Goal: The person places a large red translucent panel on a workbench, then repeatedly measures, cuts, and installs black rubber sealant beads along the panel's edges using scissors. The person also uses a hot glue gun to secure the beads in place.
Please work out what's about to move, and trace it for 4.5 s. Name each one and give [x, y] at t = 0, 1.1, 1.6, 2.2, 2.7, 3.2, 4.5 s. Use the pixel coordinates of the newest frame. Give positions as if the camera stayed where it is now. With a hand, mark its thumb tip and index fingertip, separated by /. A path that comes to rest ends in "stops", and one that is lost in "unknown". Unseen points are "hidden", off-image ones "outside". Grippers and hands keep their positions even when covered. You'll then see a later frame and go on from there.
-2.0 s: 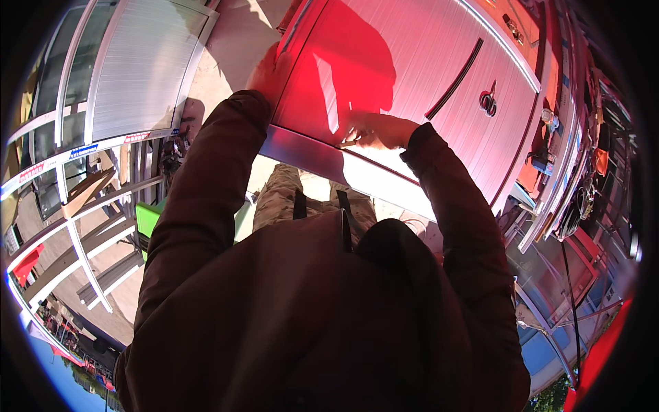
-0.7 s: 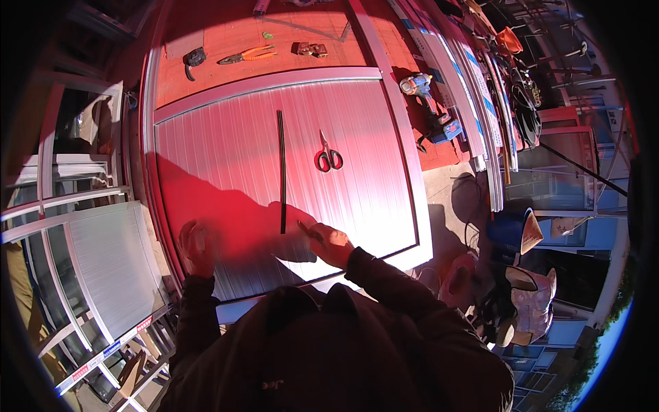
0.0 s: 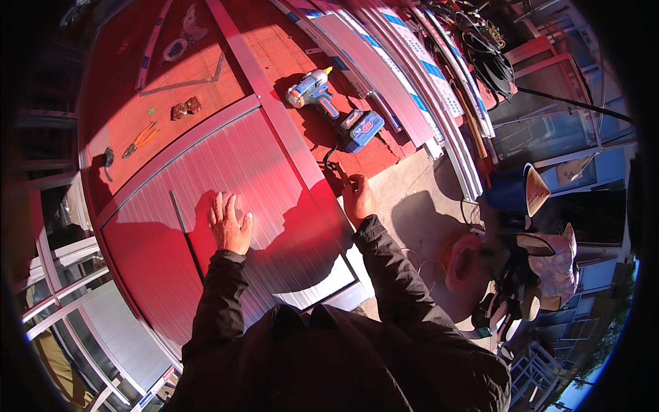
black rubber sealing strip: [186, 235] [185, 225] [261, 290] [251, 307] [243, 336] [260, 395] outside
left hand: [247, 217]/[232, 197] [197, 247]/[195, 246] [262, 301]/[261, 295] [244, 341]/[242, 336] [244, 366]/[242, 364] [288, 405]/[288, 403] outside
right hand: [345, 186]/[351, 179] [320, 200]/[325, 172] [267, 282]/[262, 280] [262, 271]/[263, 263] [257, 304]/[258, 299] outside [270, 394]/[268, 389]

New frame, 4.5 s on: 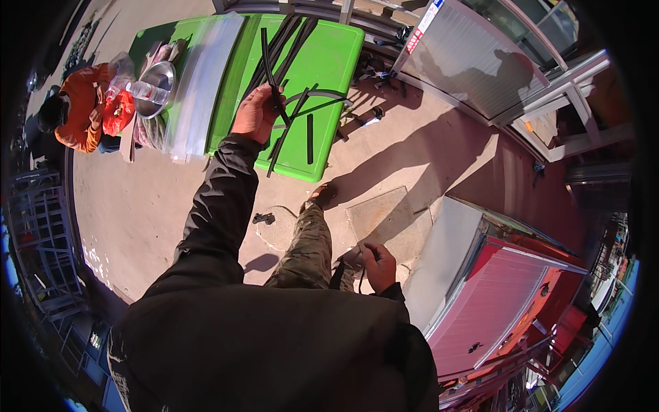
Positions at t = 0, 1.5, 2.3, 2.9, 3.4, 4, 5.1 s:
long black rubber sealing strip: [271, 78] [459, 369] [453, 366] [465, 358] [465, 361] hidden [446, 371]
left hand: [265, 87]/[273, 87] [480, 353]/[481, 350] [453, 364]/[452, 362] [464, 360]/[467, 357] [464, 361]/[468, 360] [463, 362]/[465, 359] [411, 362]/[413, 360]
right hand: [366, 250]/[366, 244] [411, 383]/[411, 378] [444, 382]/[444, 380] [452, 361]/[458, 364] [451, 362]/[456, 364] [450, 362]/[456, 364] [421, 364]/[423, 363]

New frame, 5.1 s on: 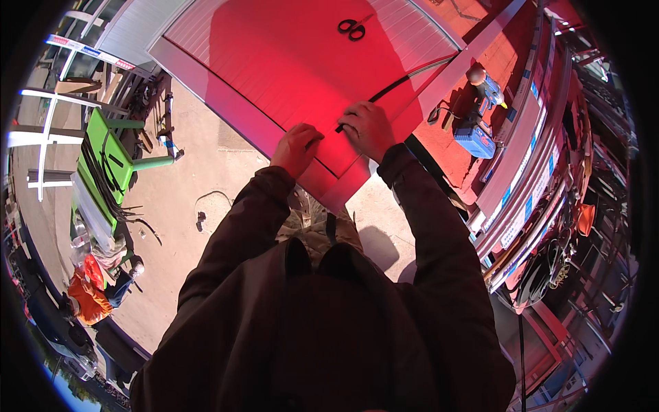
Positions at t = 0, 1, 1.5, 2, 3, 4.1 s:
long black rubber sealing strip: [394, 84] [410, 89] [408, 91] [412, 86] hidden hidden
left hand: [316, 142]/[317, 137] [304, 138]/[306, 134] [302, 138]/[305, 134] [222, 198]/[220, 190] [156, 191]/[156, 193] [108, 168]/[106, 167]
right hand: [348, 127]/[345, 123] [358, 164]/[352, 155] [356, 162]/[353, 156] [374, 150]/[370, 143] [240, 85]/[234, 68] [240, 100]/[252, 78]

